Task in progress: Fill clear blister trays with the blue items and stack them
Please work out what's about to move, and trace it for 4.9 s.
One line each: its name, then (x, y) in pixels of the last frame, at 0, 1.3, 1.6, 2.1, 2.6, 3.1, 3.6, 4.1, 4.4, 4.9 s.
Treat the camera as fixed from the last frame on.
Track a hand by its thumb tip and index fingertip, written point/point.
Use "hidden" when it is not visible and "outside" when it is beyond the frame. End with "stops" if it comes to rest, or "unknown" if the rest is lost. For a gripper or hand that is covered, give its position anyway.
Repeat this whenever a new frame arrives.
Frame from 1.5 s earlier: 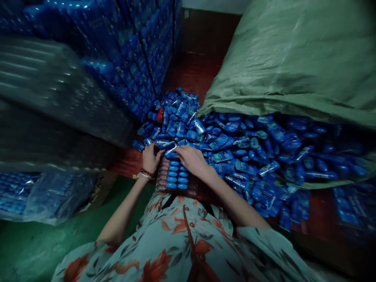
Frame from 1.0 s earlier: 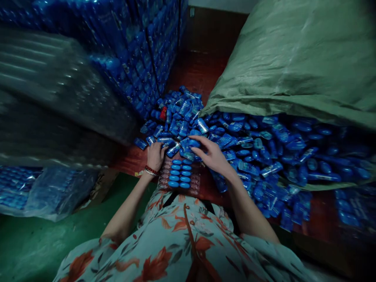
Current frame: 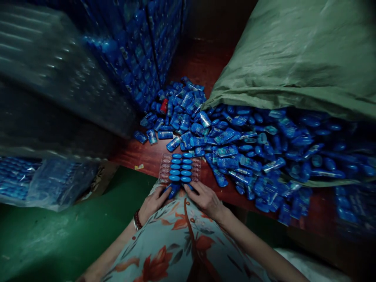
small blue packet: (173, 190) (173, 181) stops
small blue packet: (173, 144) (173, 144) (175, 142) (164, 152) (163, 154) (169, 152) stops
small blue packet: (220, 179) (220, 179) (220, 181) (205, 168) (201, 159) (201, 159) hidden hidden hidden hidden
small blue packet: (152, 137) (152, 137) (152, 137) (152, 137) (152, 137) (152, 137) (152, 137) (152, 137) (152, 137) (144, 143)
left hand: (169, 198)/(172, 187) (165, 166)/(166, 163) (174, 146)/(166, 144) (160, 152)/(159, 146) (159, 158)/(160, 151) (159, 154)/(166, 150) (163, 152)/(165, 151) (168, 156)/(171, 154) (156, 147)/(160, 139) (150, 146)/(141, 137)
right hand: (191, 191)/(182, 187) (222, 184)/(228, 177) (218, 184)/(224, 178) (207, 172)/(207, 165) (205, 164)/(202, 157) (208, 166)/(203, 158) (204, 161)/(200, 159) (202, 161)/(199, 158) (202, 158)/(198, 153) (149, 138)/(146, 131)

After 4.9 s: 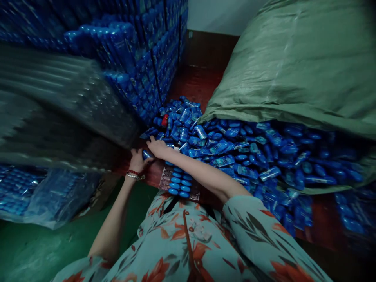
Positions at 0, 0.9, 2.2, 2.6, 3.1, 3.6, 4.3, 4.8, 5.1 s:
small blue packet: (147, 155) (166, 169) (169, 166) stops
small blue packet: (154, 143) (205, 178) (199, 171) stops
small blue packet: (145, 148) (145, 148) (152, 145) (142, 160) (163, 174) (165, 174) stops
small blue packet: hidden hidden (213, 172) (208, 182) (199, 180) stops
small blue packet: hidden hidden hidden hidden hidden hidden hidden (176, 150) (147, 171)
small blue packet: hidden hidden hidden hidden hidden hidden hidden (196, 147) (227, 168)
left hand: (152, 157)/(144, 149) (162, 172)/(169, 168) (155, 148)/(153, 139) (147, 159)/(145, 153) (156, 181)/(163, 171) (163, 179)/(174, 174) (184, 153)/(190, 149) (179, 151)/(180, 147) (147, 174)/(142, 161)
right hand: (152, 149)/(149, 144) (210, 181)/(208, 178) (226, 179)/(217, 168) (215, 187)/(209, 177) (207, 184)/(197, 180) (199, 182)/(193, 177) (197, 153)/(195, 150) (200, 152)/(194, 145) (221, 173)/(224, 162)

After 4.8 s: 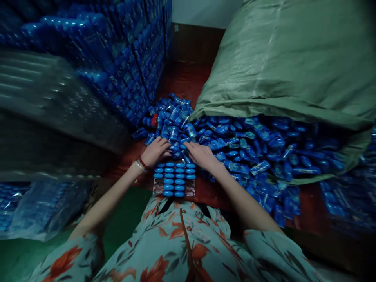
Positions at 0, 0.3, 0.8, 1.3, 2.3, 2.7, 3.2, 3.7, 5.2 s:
small blue packet: (166, 150) (136, 175) (154, 183) (158, 181) stops
small blue packet: (186, 146) (217, 166) (191, 185) (191, 185) (190, 182) stops
small blue packet: (159, 147) (159, 147) (159, 147) (159, 147) (159, 147) (159, 148) (137, 183) (156, 188) hidden
small blue packet: hidden hidden hidden hidden (204, 171) (204, 170) (194, 189) (192, 188) hidden
left hand: (169, 151)/(170, 147) (136, 178)/(130, 165) (150, 187)/(153, 182) (152, 186)/(160, 181) (145, 164)/(149, 158) (160, 150)/(154, 147) (135, 187)/(132, 180) (152, 193)/(162, 186) (205, 163)/(208, 158)
right hand: (190, 151)/(184, 144) (211, 171)/(213, 160) (198, 190)/(191, 186) (191, 187)/(187, 186) (204, 169)/(203, 158) (204, 167)/(203, 160) (202, 194)/(197, 187) (194, 191)/(188, 190) (223, 189)/(225, 182)

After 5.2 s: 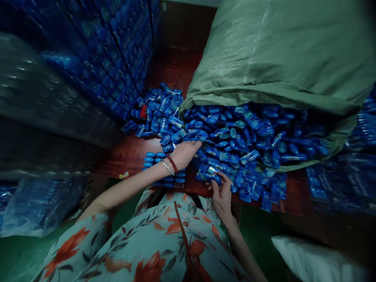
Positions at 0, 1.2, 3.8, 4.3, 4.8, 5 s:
clear blister tray with blue items: (164, 170) (165, 170) (168, 62) (162, 59) (152, 59) (152, 59)
small blue packet: (200, 149) (146, 182) hidden hidden hidden hidden
small blue packet: (214, 178) (179, 186) hidden hidden hidden hidden
left hand: (195, 154)/(198, 149) (142, 188)/(150, 184) unknown
right hand: (212, 179)/(215, 172) (182, 189)/(177, 187) (170, 51)/(172, 53) (166, 46)/(169, 49) (137, 33)/(137, 36) (78, 60)/(76, 63)

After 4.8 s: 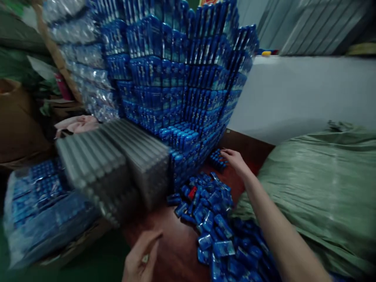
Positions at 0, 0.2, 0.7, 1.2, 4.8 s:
stack of clear blister trays: (91, 161) (91, 161) (99, 157) (103, 156) outside
left hand: (151, 244)/(154, 229) (107, 206)/(88, 194) (79, 193)/(37, 174) (56, 192)/(58, 169) unknown
right hand: (219, 152)/(217, 152) (195, 171)/(190, 168) (107, 187)/(88, 170) (101, 190)/(77, 172) unknown

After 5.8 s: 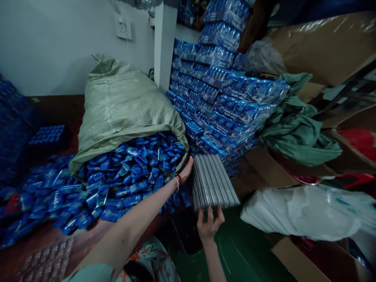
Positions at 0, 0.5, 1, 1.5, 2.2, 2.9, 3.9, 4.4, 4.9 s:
stack of clear blister trays: (213, 183) (210, 180) (209, 179) (205, 174) (200, 171) (197, 172) (196, 171) (196, 171) (204, 174)
left hand: (190, 156)/(188, 153) (188, 161)/(190, 157) (183, 167)/(187, 163) (185, 180)/(182, 177) (179, 215)/(184, 200) (157, 210)/(163, 197) (137, 218)/(143, 222) (145, 224)/(146, 217) (185, 179)/(185, 174)
right hand: (202, 209)/(209, 203) (205, 205)/(218, 203) (205, 202)/(232, 203) (199, 195)/(222, 193) (189, 190)/(210, 192) (184, 194)/(204, 195) (181, 194)/(200, 193) (183, 195)/(201, 192) (194, 192)/(212, 193)

